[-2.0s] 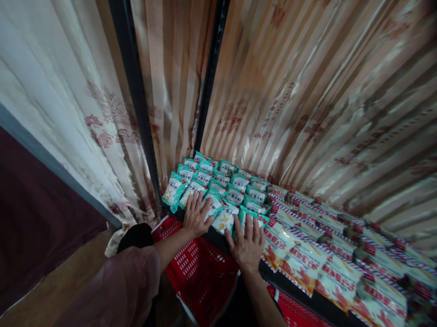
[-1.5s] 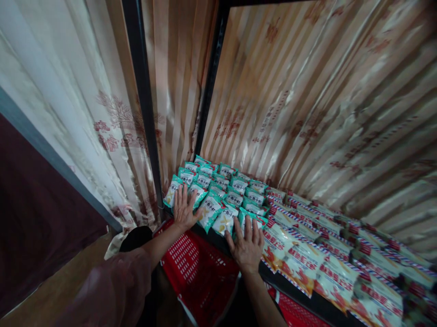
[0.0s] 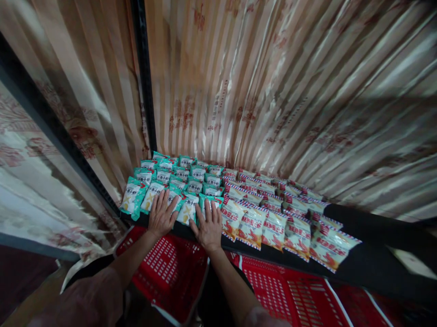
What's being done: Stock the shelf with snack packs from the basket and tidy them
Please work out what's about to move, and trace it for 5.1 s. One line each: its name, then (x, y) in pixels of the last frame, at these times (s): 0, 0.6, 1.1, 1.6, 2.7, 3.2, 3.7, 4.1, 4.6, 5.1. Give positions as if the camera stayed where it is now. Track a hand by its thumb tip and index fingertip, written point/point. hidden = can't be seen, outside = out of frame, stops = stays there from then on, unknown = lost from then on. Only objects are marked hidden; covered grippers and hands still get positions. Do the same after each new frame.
left hand: (176, 211)/(178, 197) (193, 232)/(198, 216) (215, 243)/(222, 228) (235, 273)/(237, 253) outside (349, 321)/(335, 289) (356, 287)/(356, 265) (335, 265)/(333, 247) (330, 261)/(328, 245) (330, 264)/(332, 248)
right hand: (193, 220)/(196, 206) (199, 223)/(202, 206) (232, 234)/(230, 219) (268, 261)/(266, 243) (351, 303)/(335, 278) (399, 311)/(380, 285) (374, 284)/(366, 258) (354, 267)/(356, 244) (341, 262)/(350, 242) (343, 262)/(351, 245)

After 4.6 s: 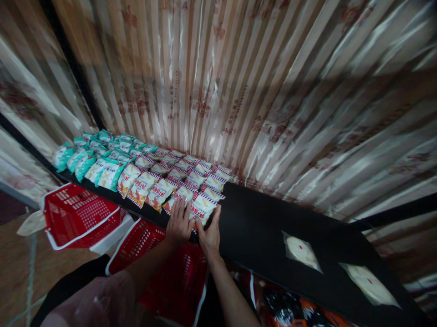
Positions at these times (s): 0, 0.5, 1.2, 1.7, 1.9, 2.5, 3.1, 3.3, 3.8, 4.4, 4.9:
left hand: (192, 218)/(191, 202) (188, 218)/(186, 202) (186, 218)/(187, 204) (188, 219)/(186, 203) (188, 218)/(186, 202) (188, 217)/(186, 202) (206, 221)/(209, 208) stops
right hand: (199, 218)/(219, 206) (196, 216)/(220, 208) (195, 218)/(215, 209) (196, 216)/(213, 209) (196, 215)/(211, 207) (195, 214)/(211, 206) (222, 195)/(218, 190) (220, 195)/(215, 191) (231, 189)/(229, 183) (237, 184)/(230, 181) (234, 179)/(224, 175)

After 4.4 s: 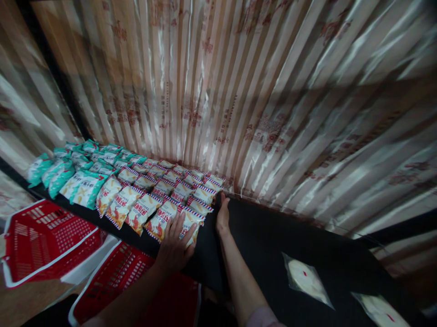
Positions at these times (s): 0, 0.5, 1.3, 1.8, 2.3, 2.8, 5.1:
white and red snack bag with striped edges: (189, 227) (189, 226) (179, 233) stops
left hand: (192, 241)/(196, 225) (191, 241)/(196, 225) (195, 258)/(201, 240) outside outside outside outside
right hand: (229, 199)/(222, 194) (225, 193)/(215, 187) (267, 299)/(261, 279) outside outside outside unknown

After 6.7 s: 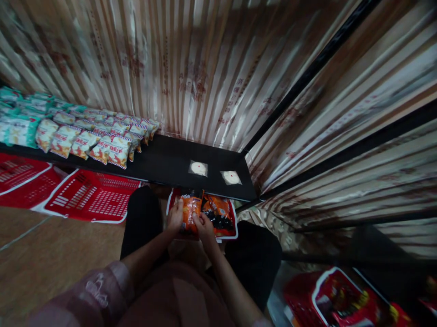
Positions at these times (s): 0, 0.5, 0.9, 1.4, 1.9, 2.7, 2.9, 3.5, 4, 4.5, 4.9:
orange snack pack: (191, 211) (193, 212) (190, 211) (192, 217) (184, 206) (186, 183) (185, 179) (176, 172) (166, 174) (170, 169) (175, 166)
right hand: (194, 213)/(192, 214) (196, 216)/(193, 216) (193, 214)/(190, 213) (197, 218)/(193, 217) (188, 208)/(185, 208) (187, 187)/(188, 186) (187, 185)/(189, 183) (177, 185)/(177, 180) (174, 178)/(178, 178) (171, 177)/(170, 179) (174, 171)/(177, 174)

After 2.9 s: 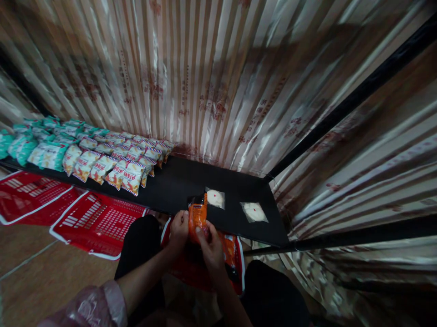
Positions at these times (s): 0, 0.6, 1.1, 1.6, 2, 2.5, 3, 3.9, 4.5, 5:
orange snack pack: (197, 216) (186, 208) (172, 210) (176, 203) (183, 199) (182, 196) (178, 199) (176, 182) (179, 170) (182, 156)
left hand: (187, 213)/(189, 219) (188, 216)/(188, 217) (173, 212)/(175, 209) (176, 207)/(178, 206) (179, 210)/(176, 204) (174, 204)/(175, 201) (170, 203)/(172, 201) (167, 187)/(170, 186) (173, 175)/(174, 173) (175, 162)/(174, 164)
right hand: (199, 228)/(202, 222) (188, 227)/(188, 219) (185, 218)/(189, 214) (181, 218)/(181, 216) (185, 209)/(188, 210) (185, 206)/(186, 206) (194, 194)/(192, 199) (182, 185)/(184, 190) (180, 174)/(186, 176) (183, 161)/(187, 162)

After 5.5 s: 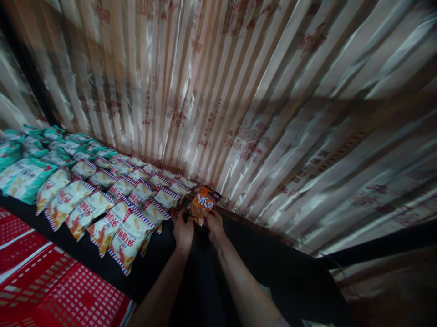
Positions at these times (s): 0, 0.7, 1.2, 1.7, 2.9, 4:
left hand: (188, 218)/(188, 210) (193, 221)/(194, 210) (193, 220)/(195, 211) (191, 220)/(193, 210) (210, 279)/(221, 271) outside

